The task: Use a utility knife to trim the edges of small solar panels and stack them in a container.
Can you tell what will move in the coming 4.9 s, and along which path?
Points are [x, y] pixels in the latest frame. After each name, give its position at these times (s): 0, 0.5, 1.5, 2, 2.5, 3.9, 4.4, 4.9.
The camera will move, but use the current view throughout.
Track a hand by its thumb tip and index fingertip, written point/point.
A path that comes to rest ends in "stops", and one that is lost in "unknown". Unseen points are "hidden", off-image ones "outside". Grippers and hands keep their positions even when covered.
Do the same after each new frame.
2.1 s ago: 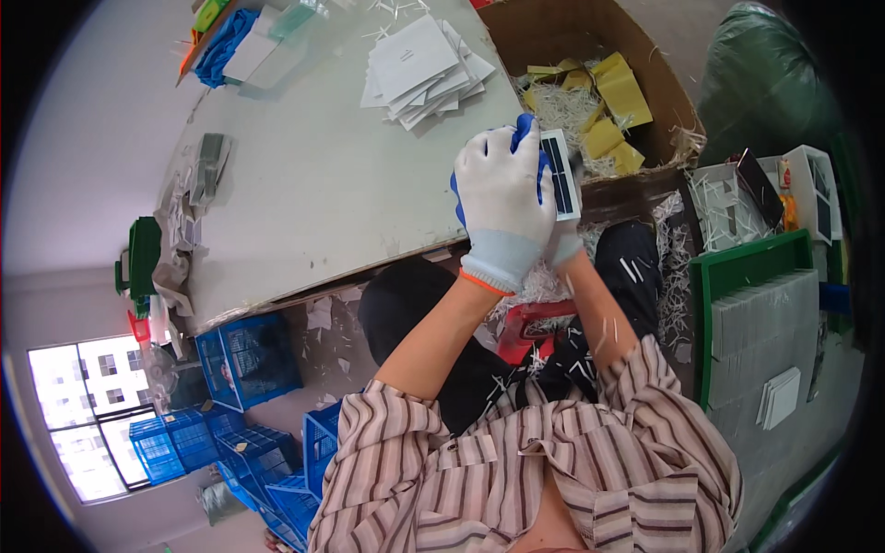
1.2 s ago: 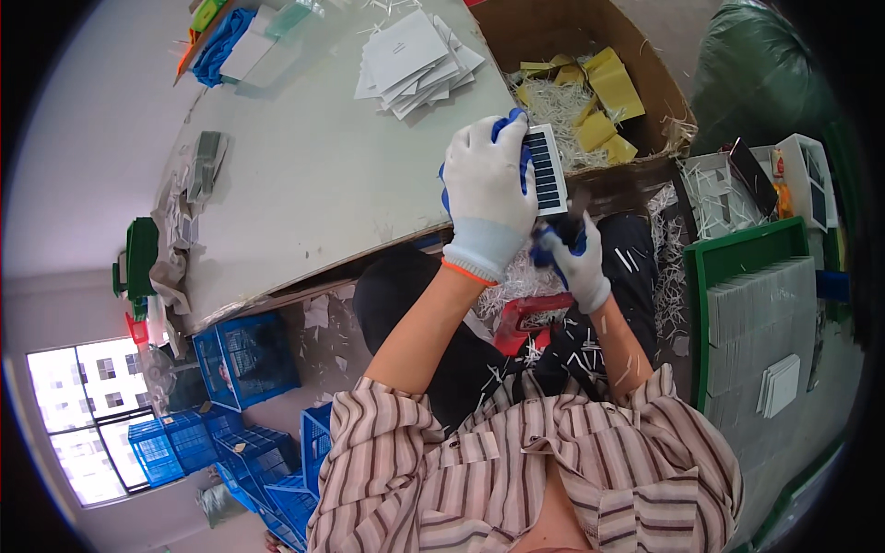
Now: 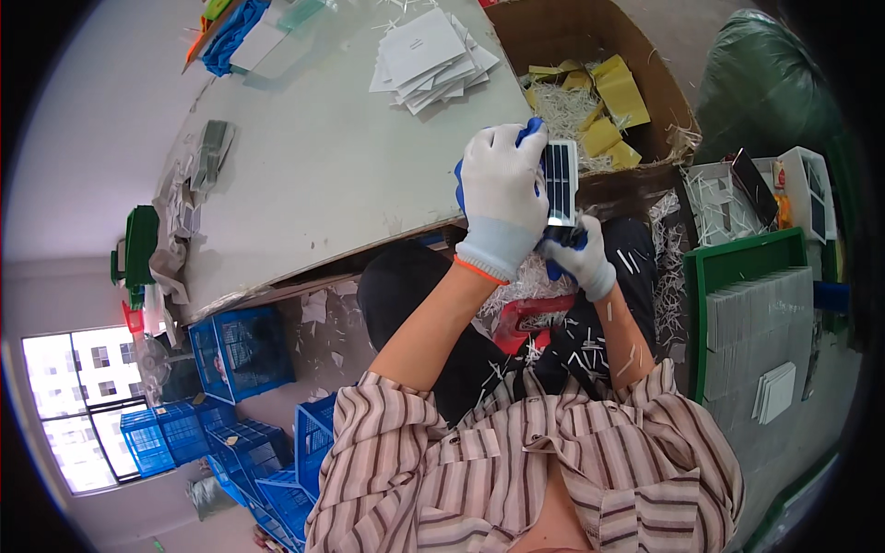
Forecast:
black utility knife: [567, 238] [583, 245] [627, 268] [605, 340] [419, 154] [336, 174] stops
small solar panel: [548, 184] [557, 177] [535, 268] [488, 318] [396, 277] [445, 42] hidden hidden
stack of small solar panels: [429, 61] [429, 61] [429, 61] [429, 61] [429, 61] [429, 61] [482, 50] [527, 47]
left hand: [529, 166]/[544, 135] [544, 171]/[545, 127] [499, 297]/[514, 271] [451, 313]/[435, 310] [370, 294]/[358, 261] [363, 107]/[366, 92] [454, 39]/[428, 41] [446, 147]/[407, 93]
right hand: [535, 250]/[536, 239] [531, 181]/[547, 160] [610, 249]/[605, 228] [554, 322]/[542, 298] [442, 150]/[427, 111] [459, 20]/[482, 22] [480, 29]/[473, 38] [556, 44]/[540, 39]

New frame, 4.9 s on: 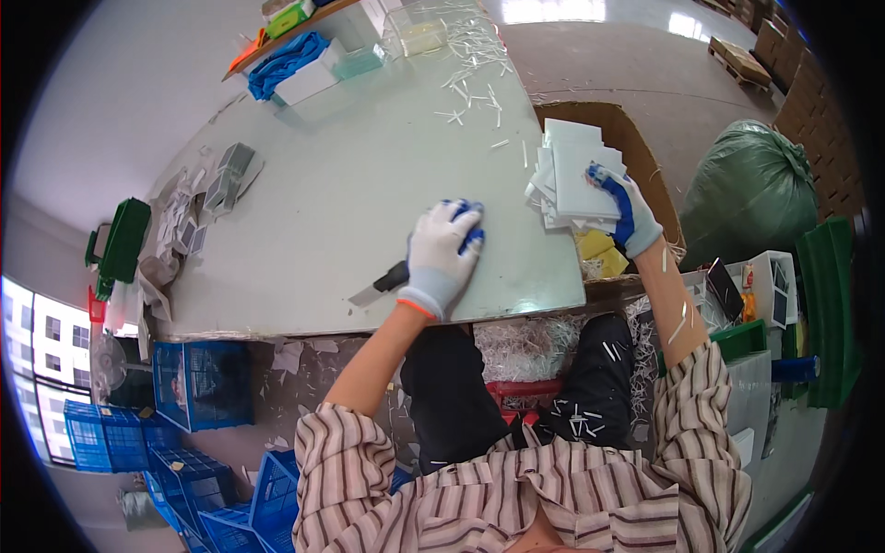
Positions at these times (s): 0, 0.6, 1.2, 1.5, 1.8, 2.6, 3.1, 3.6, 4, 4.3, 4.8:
stack of small solar panels: [577, 176] [513, 230] [521, 243] [521, 248] [521, 249] [520, 240] [494, 247] [733, 316] [757, 332] [750, 338] [745, 340]
left hand: [487, 246]/[466, 189] [511, 286]/[480, 199] [529, 290]/[465, 202] [530, 293]/[474, 197] [537, 299]/[470, 198] [530, 285]/[480, 197] [488, 290]/[464, 215] [722, 348]/[728, 288] [746, 356]/[755, 307] [743, 363]/[752, 315] [737, 367]/[748, 320]
right hand: [598, 175]/[584, 165] [528, 275]/[550, 191] [571, 259]/[570, 190] [523, 244]/[544, 194] [553, 216]/[541, 182] [534, 290]/[551, 199] [523, 288]/[526, 221] [732, 352]/[742, 300] [754, 356]/[764, 312] [748, 358]/[759, 318] [743, 360]/[752, 319]

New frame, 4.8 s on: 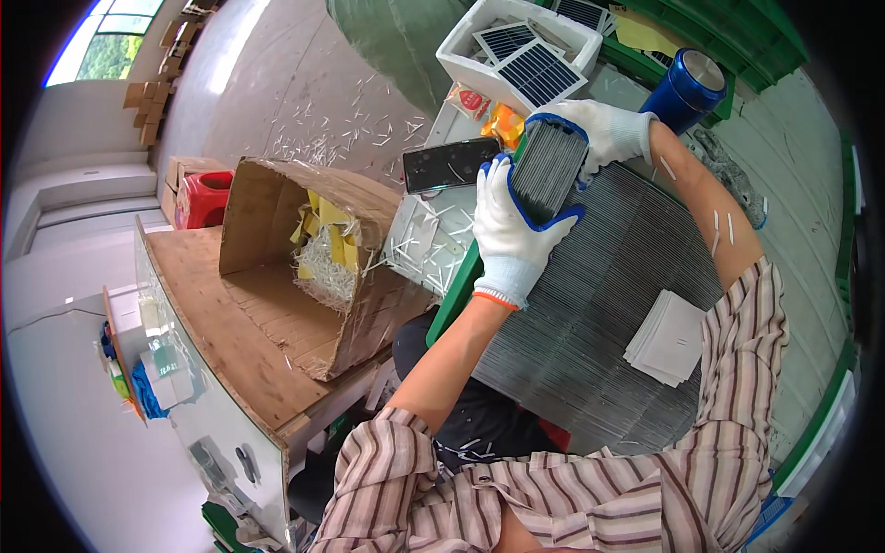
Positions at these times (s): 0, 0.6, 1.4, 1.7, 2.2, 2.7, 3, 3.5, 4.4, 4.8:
stack of small solar panels: [548, 169] [542, 181] [534, 199] [533, 196] [544, 180] [552, 170] [541, 185] stops
right hand: [580, 182]/[532, 129] [554, 151]/[531, 110] [521, 151]/[531, 105] [529, 136]/[564, 93] [552, 112]/[594, 95] [559, 107]/[598, 86] [583, 138]/[621, 107] [550, 116]/[557, 89] [192, 356]/[189, 354] [186, 395]/[185, 388]

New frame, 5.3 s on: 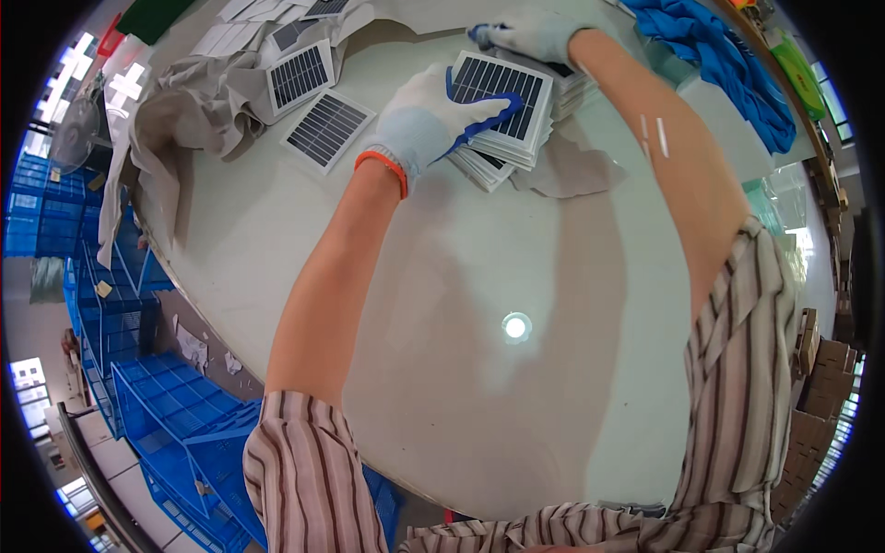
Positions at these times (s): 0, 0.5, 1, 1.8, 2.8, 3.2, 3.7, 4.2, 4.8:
black utility knife: [633, 509] [633, 509] [633, 509] [617, 497] [624, 552] outside [638, 534] [643, 513] [639, 517]
stack of small solar panels: [498, 111] [560, 183] [681, 419] [672, 416] [661, 502] [663, 514] stops
stack of small solar panels: [553, 66] [614, 152] [701, 362] [735, 425] stops
small solar panel: hidden hidden hidden hidden hidden [677, 456] [656, 516] stops
left hand: [504, 109]/[461, 94] [550, 177]/[531, 143] [653, 420]/[671, 359] [666, 385]/[662, 341] [646, 463]/[685, 434] [667, 467]/[691, 444] [638, 519]/[663, 517] [654, 516]/[673, 512] [659, 516]/[674, 512]
right hand: [480, 30]/[500, 37] [548, 109]/[565, 116] [695, 350]/[697, 329] [603, 502]/[618, 487] outside/[619, 542] outside/[620, 543] [628, 539]/[626, 529] [633, 506]/[634, 503] [627, 510]/[628, 506]

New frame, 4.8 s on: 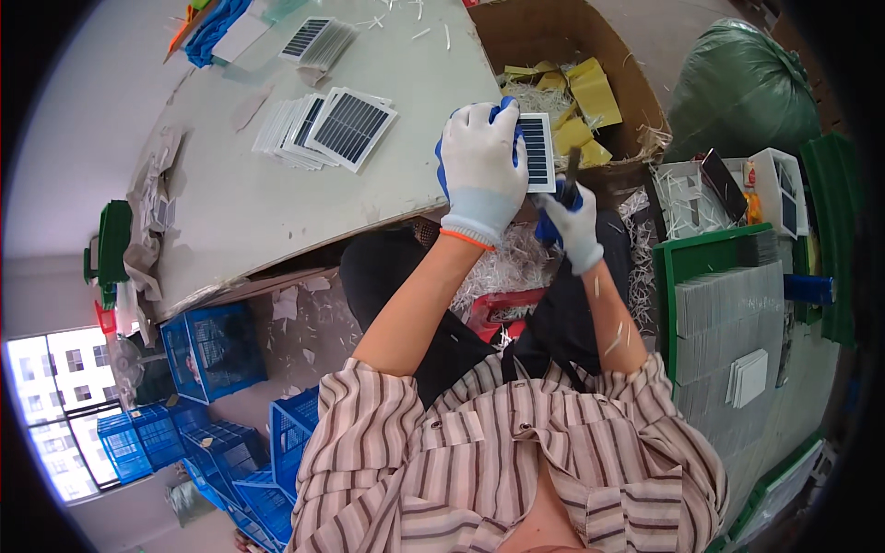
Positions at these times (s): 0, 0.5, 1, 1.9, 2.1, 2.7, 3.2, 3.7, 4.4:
black utility knife: [568, 188] [566, 189] [539, 116] [549, 164] [551, 176] [546, 207] [556, 185] [560, 203] [622, 140]
small solar panel: [523, 153] [521, 152] [518, 162] [527, 161] [513, 157] [521, 162] [513, 162] [517, 162] [540, 134]
left hand: [513, 139]/[515, 111] [518, 140]/[515, 104] [522, 156]/[516, 112] [526, 162]/[529, 119] [491, 154]/[488, 118] [517, 158]/[514, 117] [501, 155]/[496, 114] [512, 156]/[509, 114] [448, 139]/[406, 81]
right hand: [535, 198]/[537, 196] [535, 207]/[546, 187] [537, 152]/[522, 145] [540, 149]/[516, 131] [522, 179]/[519, 171] [528, 190]/[535, 171] [528, 190]/[526, 186] [526, 214]/[544, 190] [578, 150]/[577, 137]

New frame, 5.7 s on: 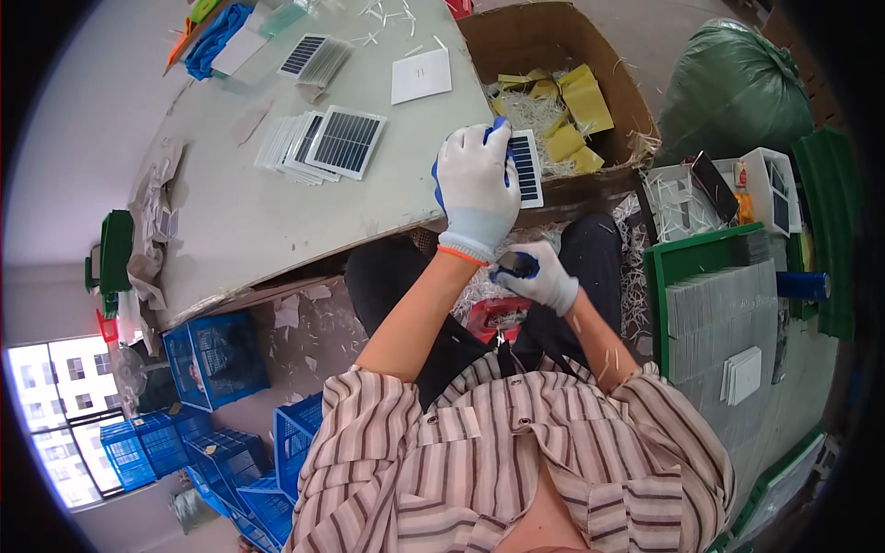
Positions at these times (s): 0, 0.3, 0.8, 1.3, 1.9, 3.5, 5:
black utility knife: [514, 264] [543, 202] [556, 186] [543, 218] [551, 181] hidden [559, 200]
small solar panel: [510, 171] [514, 174] [515, 175] [516, 179] [513, 178] [518, 175] [414, 68]
small solar panel: [346, 141] [346, 141] [346, 141] [346, 141] [346, 141] [346, 141] [489, 175]
left hand: [505, 160]/[508, 127] [511, 167]/[509, 128] [503, 172]/[505, 135] [512, 174]/[508, 132] [501, 174]/[513, 139] [510, 166]/[509, 133] [517, 216]/[521, 179]
right hand: [506, 264]/[505, 250] [513, 200]/[525, 172] [522, 202]/[522, 199] [531, 198]/[529, 180] [525, 211]/[524, 201] [523, 188]/[528, 168] [533, 211]/[534, 208]

